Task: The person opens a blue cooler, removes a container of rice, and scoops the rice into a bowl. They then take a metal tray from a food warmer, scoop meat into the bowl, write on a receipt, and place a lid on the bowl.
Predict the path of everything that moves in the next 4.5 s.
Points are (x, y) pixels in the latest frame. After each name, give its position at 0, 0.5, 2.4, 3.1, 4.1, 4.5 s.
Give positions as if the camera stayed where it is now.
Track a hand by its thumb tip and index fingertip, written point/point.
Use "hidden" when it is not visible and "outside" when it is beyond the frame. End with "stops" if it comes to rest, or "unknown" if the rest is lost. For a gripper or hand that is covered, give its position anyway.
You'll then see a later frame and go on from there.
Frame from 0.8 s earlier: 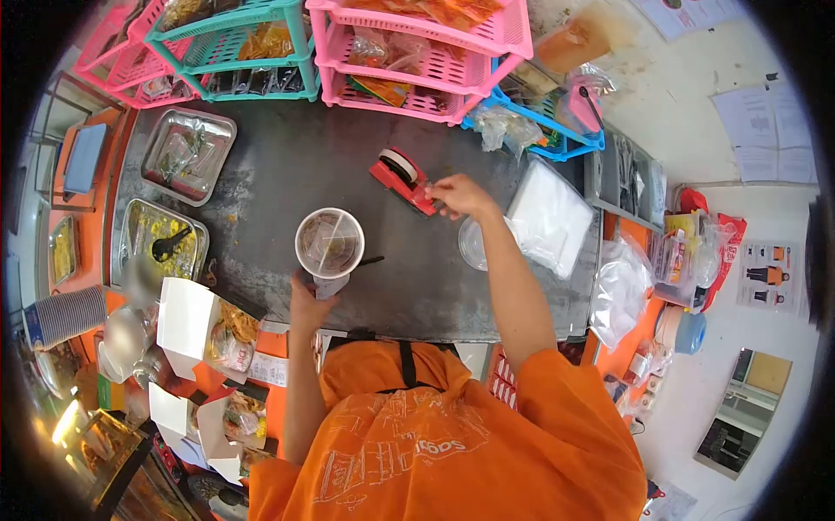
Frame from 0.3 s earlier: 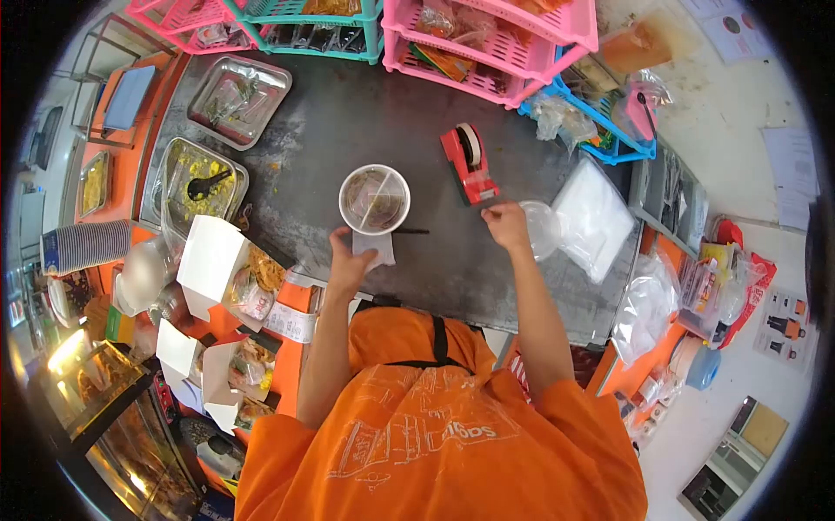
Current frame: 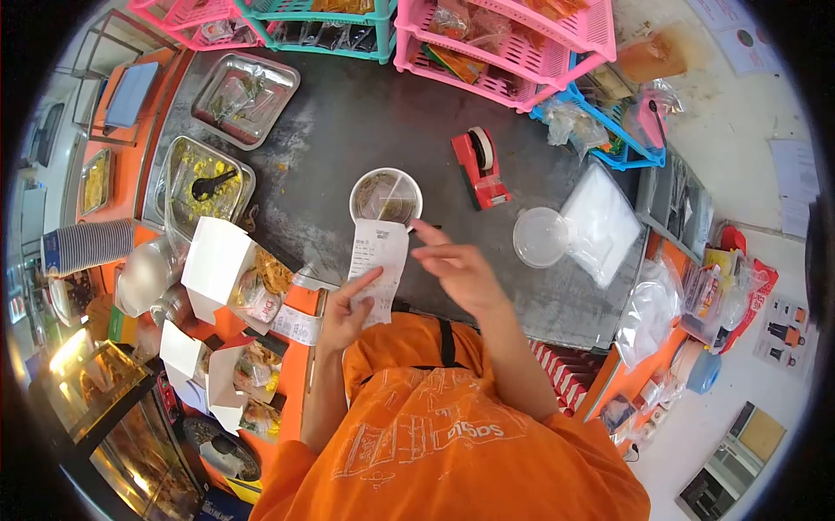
lidded paper bowl: (386, 198) (379, 198) (534, 232) stops
short paper receipt: (377, 268) (389, 242) (522, 290) (531, 263) stops
long paper receipt: (298, 326) (298, 326) (298, 326) (301, 326) (403, 265) (402, 263)
black pen: (416, 235) (416, 235) (416, 235) (416, 261) (436, 279) (424, 269)
left hand: (368, 304)/(377, 271) (389, 270)/(397, 254) (345, 354)/(330, 358) (303, 336)/(312, 331) (393, 269)/(390, 241) (401, 294)/(388, 238)
right hand: (426, 263)/(413, 252) (384, 199)/(391, 184) (548, 245)/(545, 229) (413, 264)/(411, 255) (426, 272)/(432, 269) (403, 268)/(406, 263)

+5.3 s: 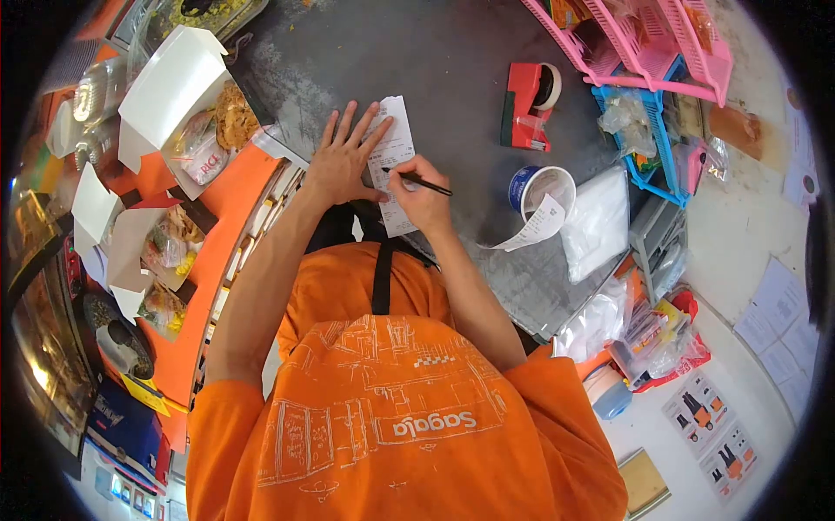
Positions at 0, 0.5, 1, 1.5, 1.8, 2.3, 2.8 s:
black pen: (419, 181) (424, 187) (443, 181) (435, 191) (443, 196) (450, 190) (395, 158)
left hand: (380, 199)/(391, 117) (381, 199)/(380, 125) (378, 202)/(380, 127) (378, 203)/(379, 128) (377, 202)/(379, 127) (377, 203)/(380, 126) (221, 184)/(215, 183)
right hand: (393, 171)/(402, 171) (398, 179)/(408, 179) (408, 175)/(415, 175) (408, 186)/(415, 185) (411, 192)/(417, 189) (416, 178)/(423, 182) (261, 115)/(283, 107)

